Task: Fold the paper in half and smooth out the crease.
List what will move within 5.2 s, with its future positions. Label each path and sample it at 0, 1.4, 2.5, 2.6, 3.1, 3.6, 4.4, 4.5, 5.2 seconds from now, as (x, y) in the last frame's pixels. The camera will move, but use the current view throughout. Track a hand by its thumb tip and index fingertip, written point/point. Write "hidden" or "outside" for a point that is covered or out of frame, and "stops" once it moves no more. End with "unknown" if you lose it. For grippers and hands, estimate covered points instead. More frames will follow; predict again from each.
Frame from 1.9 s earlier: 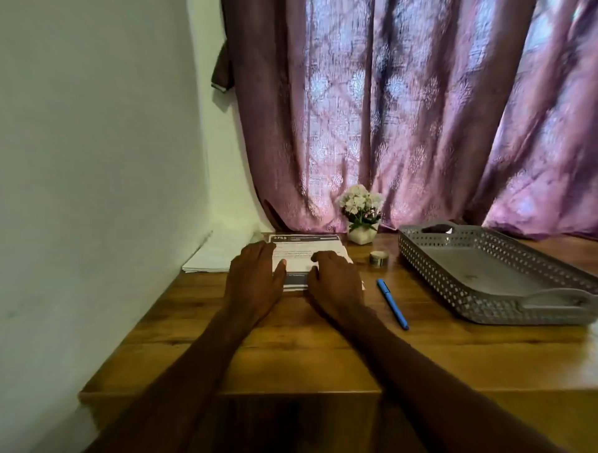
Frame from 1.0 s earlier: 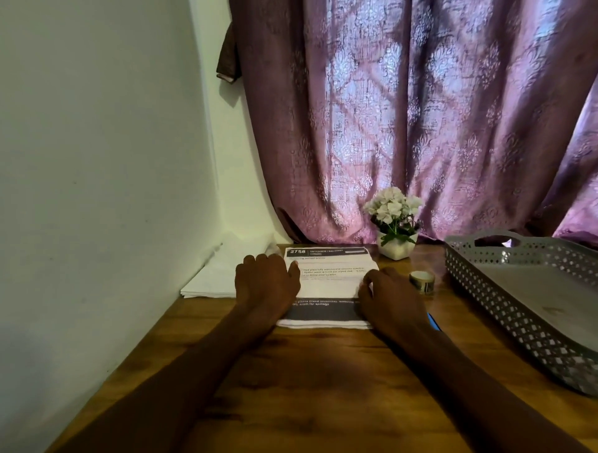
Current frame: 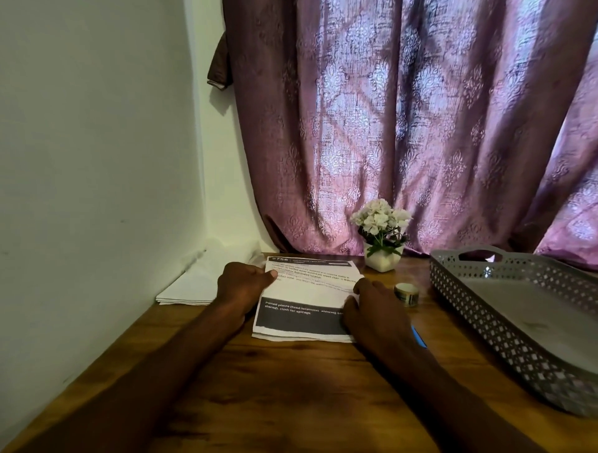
printed paper sheet with dark bands: (308, 293) (297, 265) (298, 292) (299, 291) (294, 290) (297, 284) (299, 280) (297, 281) (304, 274)
left hand: (277, 275)/(269, 285) (258, 255)/(266, 243) (255, 247)/(258, 243) (256, 247)/(261, 245) (255, 248)/(255, 226) (261, 255)/(260, 250) (258, 258)/(257, 248) (257, 258)/(256, 249) (256, 248)/(259, 237)
right hand: (349, 292)/(355, 289) (339, 240)/(339, 246) (347, 259)/(343, 250) (345, 255)/(344, 250) (332, 264)/(333, 254) (339, 265)/(341, 258) (355, 270)/(351, 252) (355, 270)/(352, 254) (342, 254)/(349, 242)

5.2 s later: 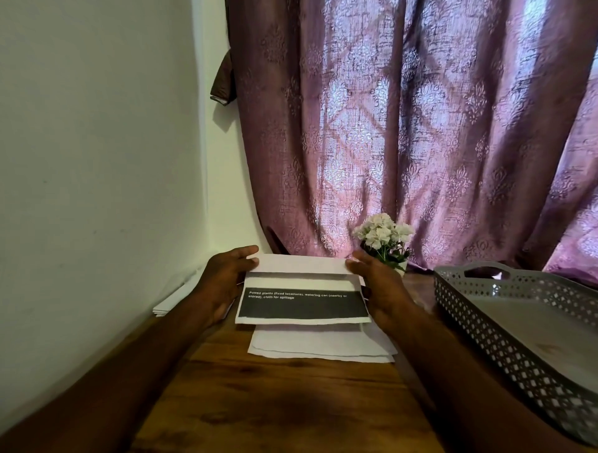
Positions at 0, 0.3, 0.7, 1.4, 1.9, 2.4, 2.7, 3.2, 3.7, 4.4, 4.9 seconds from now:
printed paper sheet with dark bands: (303, 287) (304, 277) (301, 271) (294, 268) (297, 279) (298, 276) (302, 281) (291, 293) (290, 317) (293, 443) (283, 443)
left hand: (255, 260)/(259, 249) (269, 264)/(260, 252) (265, 265)/(260, 261) (251, 262)/(250, 259) (250, 268)/(255, 260) (247, 255)/(259, 253) (266, 269)/(268, 255) (264, 263)/(270, 263) (281, 279)/(274, 295) (294, 411)/(308, 369) (285, 427)/(276, 361)
right hand: (343, 268)/(349, 255) (342, 272)/(352, 258) (335, 277)/(340, 269) (343, 273)/(345, 269) (355, 279)/(353, 271) (350, 271)/(349, 266) (351, 280)/(350, 262) (347, 276)/(334, 260) (349, 292)/(338, 279) (311, 383)/(303, 369) (309, 418)/(309, 368)

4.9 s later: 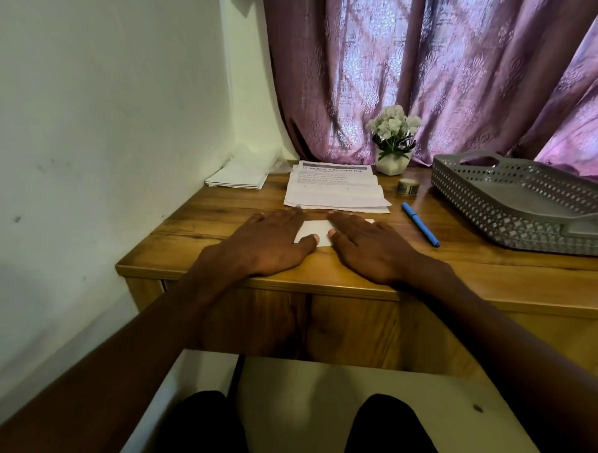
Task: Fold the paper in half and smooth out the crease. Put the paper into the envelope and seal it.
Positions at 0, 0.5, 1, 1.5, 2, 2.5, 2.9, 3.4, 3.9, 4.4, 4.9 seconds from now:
printed paper sheet with dark bands: (317, 233) (319, 234) (320, 184) (328, 174) (325, 193) (318, 195) (321, 190) stops
long white envelope: (243, 170) (243, 170) (243, 170) (243, 170) (243, 170) (243, 170) (243, 170) (238, 146) (239, 123) (308, 147) (288, 180)
left hand: (315, 236)/(305, 208) (297, 231)/(272, 219) (279, 180)/(270, 179) (245, 147)/(245, 152) (237, 159)/(240, 163) (237, 155)/(241, 157) (237, 155)/(240, 154) (235, 142)/(237, 145) (208, 107)/(226, 119) (231, 93)/(248, 107) (319, 148)/(319, 154)
right hand: (331, 231)/(329, 213) (352, 230)/(373, 227) (360, 181)/(378, 174) (337, 162)/(358, 143) (332, 170)/(333, 171) (307, 163)/(305, 166) (241, 184)/(250, 178) (243, 184)/(250, 177) (273, 142)/(274, 127) (367, 127)/(361, 110) (328, 134)/(325, 117)

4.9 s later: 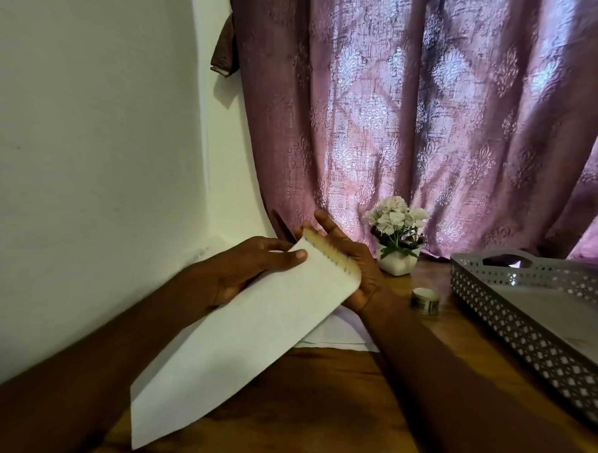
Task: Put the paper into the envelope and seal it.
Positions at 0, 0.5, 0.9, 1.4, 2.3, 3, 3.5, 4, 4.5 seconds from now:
printed paper sheet with dark bands: (322, 333) (322, 333) (314, 318) (342, 263) (328, 244) (346, 237) (322, 254) (308, 254) (305, 253)
long white envelope: (245, 336) (216, 340) (219, 338) (224, 343) (229, 355) (236, 362) (237, 370) (239, 368) (240, 365)
left hand: (304, 257)/(305, 260) (250, 257)/(248, 262) (250, 253)/(247, 255) (253, 243)/(251, 254) (288, 282)/(287, 254) (296, 287)/(298, 260) (303, 291)/(306, 265) (299, 280)/(294, 261) (297, 276)/(289, 256)
right hand: (316, 238)/(310, 217) (305, 280)/(338, 278) (296, 301)/(335, 281) (344, 246)/(355, 242) (322, 246)/(328, 230) (337, 237)/(345, 221) (317, 248)/(318, 236) (317, 249)/(310, 241) (323, 257)/(323, 251)

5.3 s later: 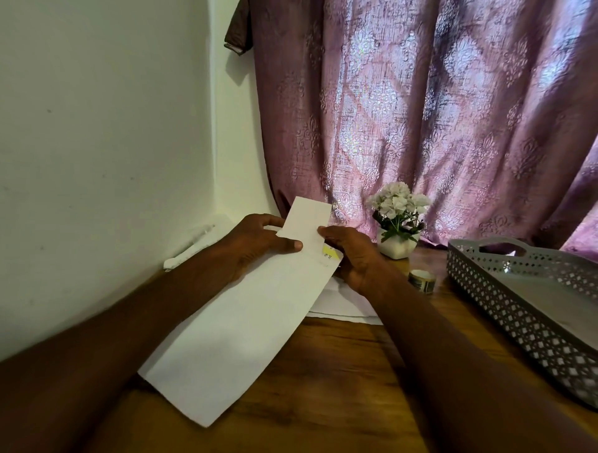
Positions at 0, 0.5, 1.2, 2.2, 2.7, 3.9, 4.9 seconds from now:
printed paper sheet with dark bands: (305, 228) (320, 220) (314, 216) (323, 228) (321, 229) hidden hidden
long white envelope: (243, 322) (256, 311) (254, 307) (255, 307) (256, 308) (267, 320) (257, 316)
left hand: (301, 247)/(290, 228) (300, 250)/(293, 230) (300, 245)/(288, 224) (298, 245)/(296, 236) (298, 246)/(294, 237) (299, 246)/(300, 245) (289, 231)/(292, 236)
right hand: (318, 232)/(318, 235) (333, 223)/(331, 226) (326, 227)/(324, 228) (324, 238)/(323, 231) (317, 237)/(313, 235) (325, 247)/(324, 233) (332, 217)/(319, 237)

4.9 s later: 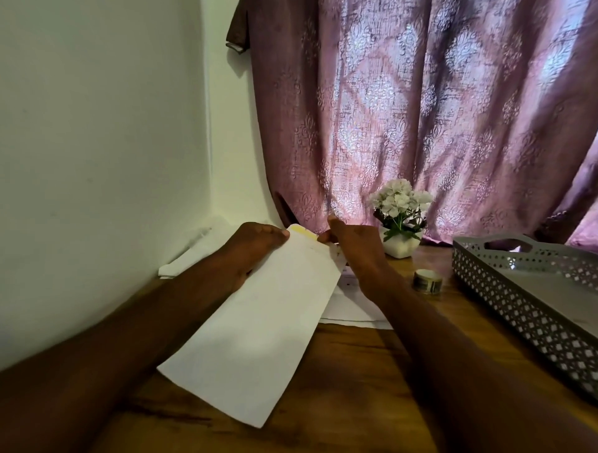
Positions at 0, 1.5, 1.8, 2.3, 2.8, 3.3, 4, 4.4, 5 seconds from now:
long white envelope: (257, 322) (257, 323) (257, 324) (289, 327) (301, 319) (305, 320) (335, 318) (321, 320) (335, 333)
left hand: (288, 233)/(291, 238) (290, 232)/(293, 236) (289, 232)/(292, 235) (340, 248)/(334, 247) (305, 242)/(307, 231) (313, 232)/(311, 228) (294, 219)/(300, 227) (301, 231)/(299, 226) (297, 235)/(304, 230)
right hand: (332, 217)/(319, 238) (325, 212)/(326, 241) (324, 213)/(327, 240) (374, 238)/(383, 225) (347, 224)/(352, 233) (339, 245)/(338, 236) (338, 243)/(340, 236) (335, 243)/(337, 235) (338, 247)/(330, 236)

